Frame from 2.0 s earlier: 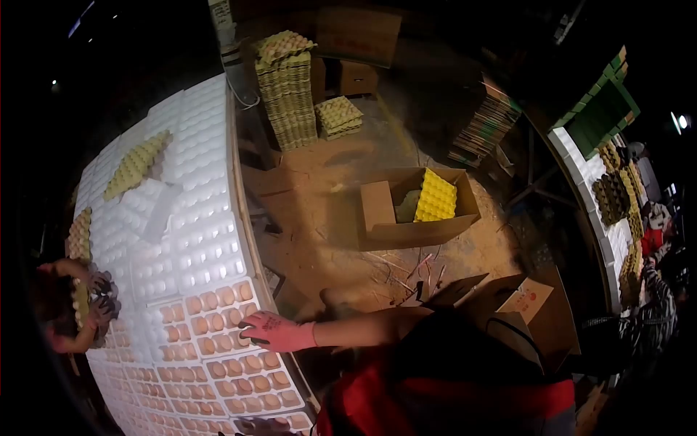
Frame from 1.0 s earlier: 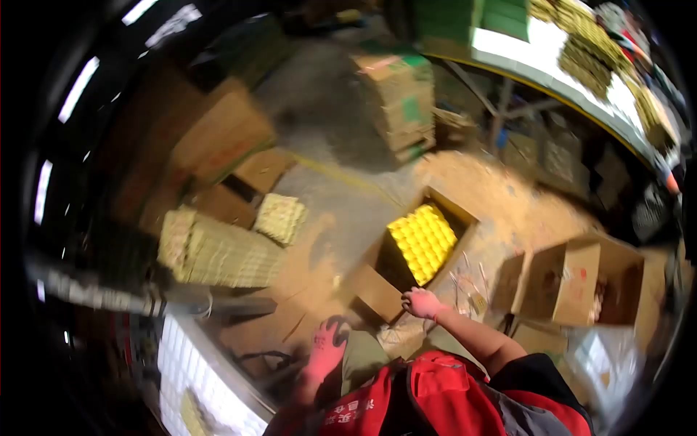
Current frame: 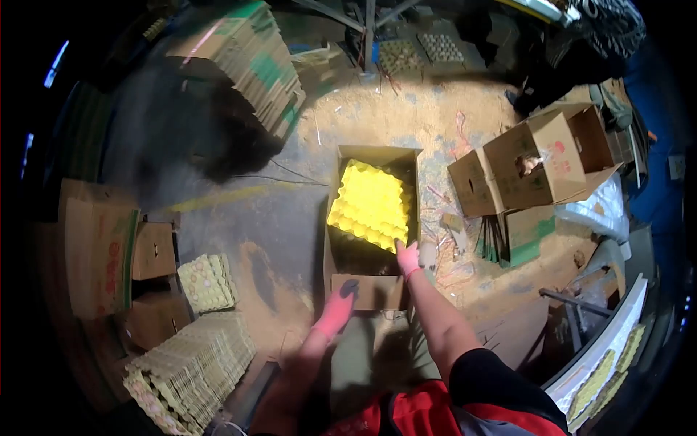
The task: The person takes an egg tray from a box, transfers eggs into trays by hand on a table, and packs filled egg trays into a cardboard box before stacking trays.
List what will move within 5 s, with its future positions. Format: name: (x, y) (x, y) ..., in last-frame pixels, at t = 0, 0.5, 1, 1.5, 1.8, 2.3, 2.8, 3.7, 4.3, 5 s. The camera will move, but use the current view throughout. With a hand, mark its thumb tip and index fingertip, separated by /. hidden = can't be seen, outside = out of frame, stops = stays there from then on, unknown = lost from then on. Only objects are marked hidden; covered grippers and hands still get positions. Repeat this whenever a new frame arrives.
yellow egg tray: (370, 205) (380, 197) (375, 216) (380, 223) (395, 247) (421, 296) (427, 408) outside hidden (607, 390)
stack of filled egg trays: hidden (370, 254) (375, 224) (380, 221) (397, 235) (403, 269) (366, 390) outside outside outside
olive pulp egg tray: hidden hidden hidden hidden (392, 200) (368, 230) outside outside outside outside
left hand: (350, 293)/(351, 284) (324, 241)/(326, 239) (333, 206)/(336, 206) (341, 203)/(346, 204) (346, 240)/(350, 240) (356, 294)/(356, 284) outside outside unknown
right hand: (392, 241)/(412, 241) (409, 212)/(416, 204) (417, 197)/(406, 197) (413, 199)/(404, 200) (427, 209)/(417, 211) (430, 213)/(415, 222) unknown

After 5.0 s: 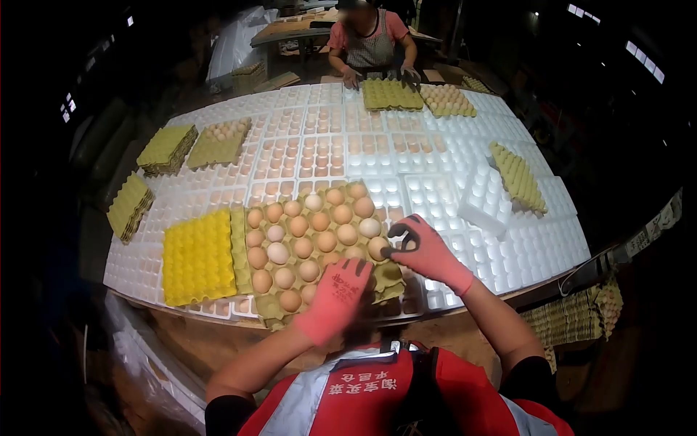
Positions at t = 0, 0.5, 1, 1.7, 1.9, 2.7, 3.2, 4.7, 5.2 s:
white foam egg tray: (486, 199) (486, 199) (486, 199) (483, 196) (484, 194) (547, 201) stops
handful of eggs: (332, 278) (351, 255) (429, 297) (443, 263) stops
handful of eggs: (379, 247) (368, 216) (437, 243) (442, 244) stops
handful of eggs: hidden hidden hidden hidden hidden (343, 287) (331, 265) (441, 290) (460, 297)
handful of eggs: hidden hidden hidden hidden hidden (367, 205) (351, 225) (474, 274) (475, 274)
left hand: (361, 297)/(365, 272) (355, 260)/(350, 244) (448, 306)/(448, 284) (459, 268)/(458, 250) (461, 277)/(459, 258) (341, 295)/(334, 273) (331, 269)/(325, 251) (437, 308)/(442, 291) (453, 314)/(450, 294)
right hand: (399, 251)/(394, 232) (381, 233)/(366, 210) (436, 245)/(439, 230) (489, 225)/(489, 206) (503, 218)/(501, 201) (374, 219)/(367, 199) (360, 233)/(352, 212) (477, 280)/(475, 268) (474, 274)/(470, 263)

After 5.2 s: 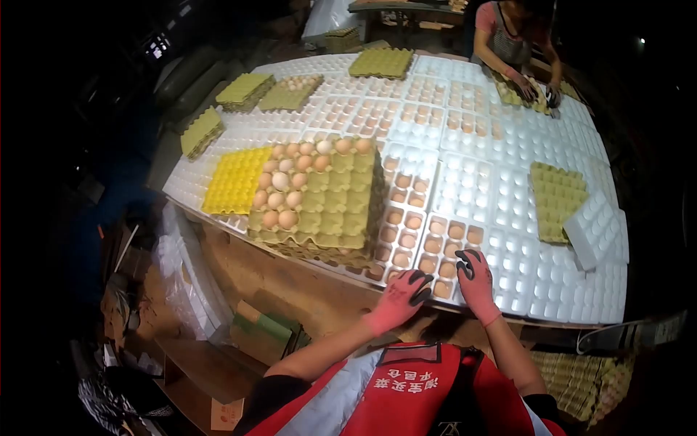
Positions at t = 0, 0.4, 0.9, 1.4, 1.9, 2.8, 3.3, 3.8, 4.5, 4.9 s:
handful of eggs: hidden (255, 201) (261, 183) (286, 159) (335, 151) (474, 184) hidden hidden hidden hidden
handful of eggs: hidden (278, 200) (283, 176) (295, 162) (488, 267) (488, 197) (471, 169) hidden hidden hidden
handful of eggs: hidden hidden hidden hidden hidden hidden hidden (310, 155) (269, 134) (284, 133)
handful of eggs: hidden hidden hidden hidden hidden hidden hidden (356, 128) (303, 137) (366, 123)
left hand: (417, 300)/(420, 276) (264, 234)/(264, 210) (267, 213)/(266, 195) (282, 168)/(288, 148) (327, 133)/(351, 147) (481, 187)/(484, 173) (417, 203)/(424, 185) (311, 159)/(311, 143) (270, 138)/(279, 125) (281, 139)/(283, 130)
right hand: (459, 268)/(459, 254) (284, 230)/(281, 213) (279, 185)/(291, 169) (308, 165)/(316, 159) (478, 268)/(491, 256) (485, 204)/(489, 192) (463, 171)/(465, 157) (347, 132)/(354, 119) (303, 141)/(304, 125) (362, 130)/(373, 128)

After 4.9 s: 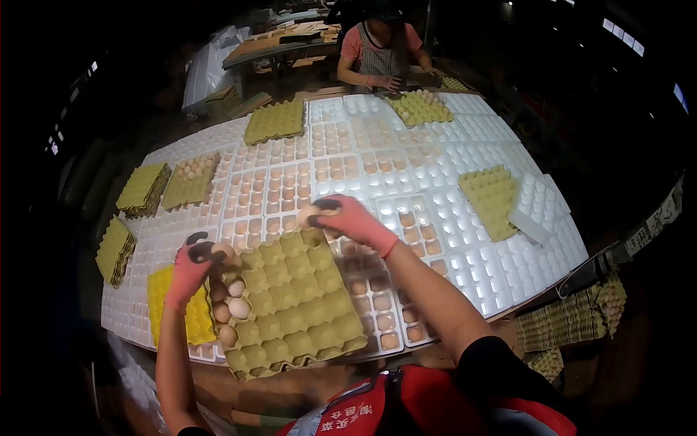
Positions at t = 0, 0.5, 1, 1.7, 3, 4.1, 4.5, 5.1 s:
handful of eggs: (221, 254) (382, 221) (356, 224) hidden hidden hidden hidden hidden
handful of eggs: (311, 216) (395, 226) (407, 222) hidden hidden hidden hidden hidden
handful of brown eggs: hidden hidden hidden (247, 303) (184, 296) (308, 183) (345, 181) (320, 180)
handful of pale eggs: hidden hidden hidden (262, 289) (213, 247) (369, 205) (366, 182) (367, 182)
left hand: (221, 263)/(218, 250) (382, 221)/(374, 218) (357, 230)/(350, 217) (401, 287)/(402, 265) (202, 315)/(193, 290) (294, 183)/(293, 199) (346, 197)/(338, 189) (319, 186)/(315, 174)
right hand: (315, 228)/(320, 218) (392, 232)/(391, 217) (408, 255)/(406, 239) (399, 223)/(393, 215) (218, 236)/(213, 229) (358, 217)/(359, 200) (358, 190)/(355, 181) (358, 190)/(356, 184)

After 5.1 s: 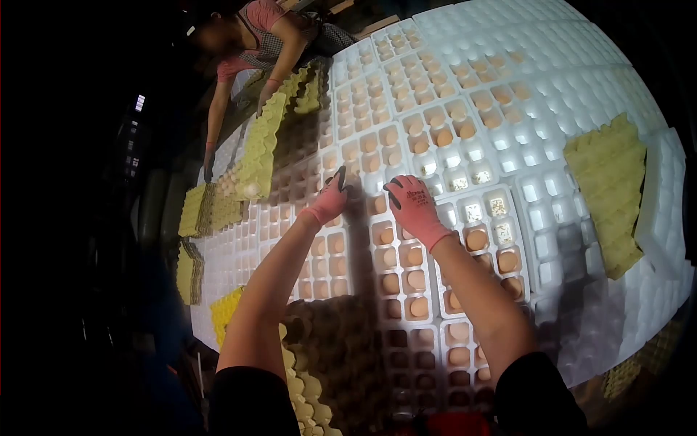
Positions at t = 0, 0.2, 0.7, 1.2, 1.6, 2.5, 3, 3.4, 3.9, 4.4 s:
olive pulp egg tray: (300, 387) (300, 387) (266, 376) (222, 330) (232, 342) stops
handful of eggs: hidden hidden hidden hidden outside (259, 426) (281, 427) outside (573, 338) hidden
handful of eggs: hidden hidden hidden hidden (336, 425) (317, 386) (542, 348) (572, 307) stops
left hand: (347, 190)/(340, 170) (288, 234)/(288, 211) (216, 404)/(208, 391) (193, 356)/(186, 349) outside (261, 432)/(261, 412) (284, 435)/(283, 418) outside/(485, 433) (568, 355)/(580, 335) outside
right hand: (393, 200)/(389, 189) (392, 199)/(389, 188) (296, 344)/(280, 326) outside/(333, 429) outside (320, 419)/(301, 398) (519, 369)/(545, 346) (582, 312)/(593, 288) (614, 336)/(618, 319) (462, 433)/(454, 420)

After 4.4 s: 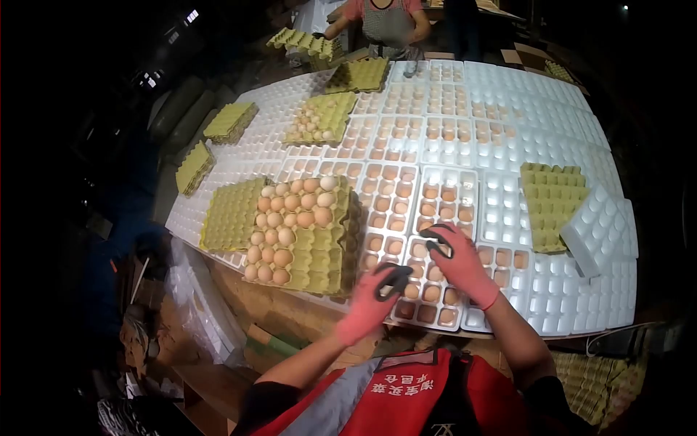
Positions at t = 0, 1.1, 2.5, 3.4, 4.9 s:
white foam egg tray: (598, 231) (598, 231) (598, 231) (626, 272) hidden
empty green pulp egg tray: (552, 205) (552, 205) (552, 205) (565, 207) (222, 213)
handful of eggs: hidden (275, 185) (499, 314) hidden hidden
handful of eggs: hidden (316, 183) (519, 310) hidden hidden
left hand: (399, 293)/(404, 270) (277, 188)/(284, 181) (489, 332)/(504, 319) (549, 251)/(553, 243) (222, 247)/(223, 241)
right hand: (431, 251)/(428, 233) (322, 188)/(319, 167) (513, 317)/(520, 303) (609, 307)/(616, 294) (310, 246)/(311, 224)

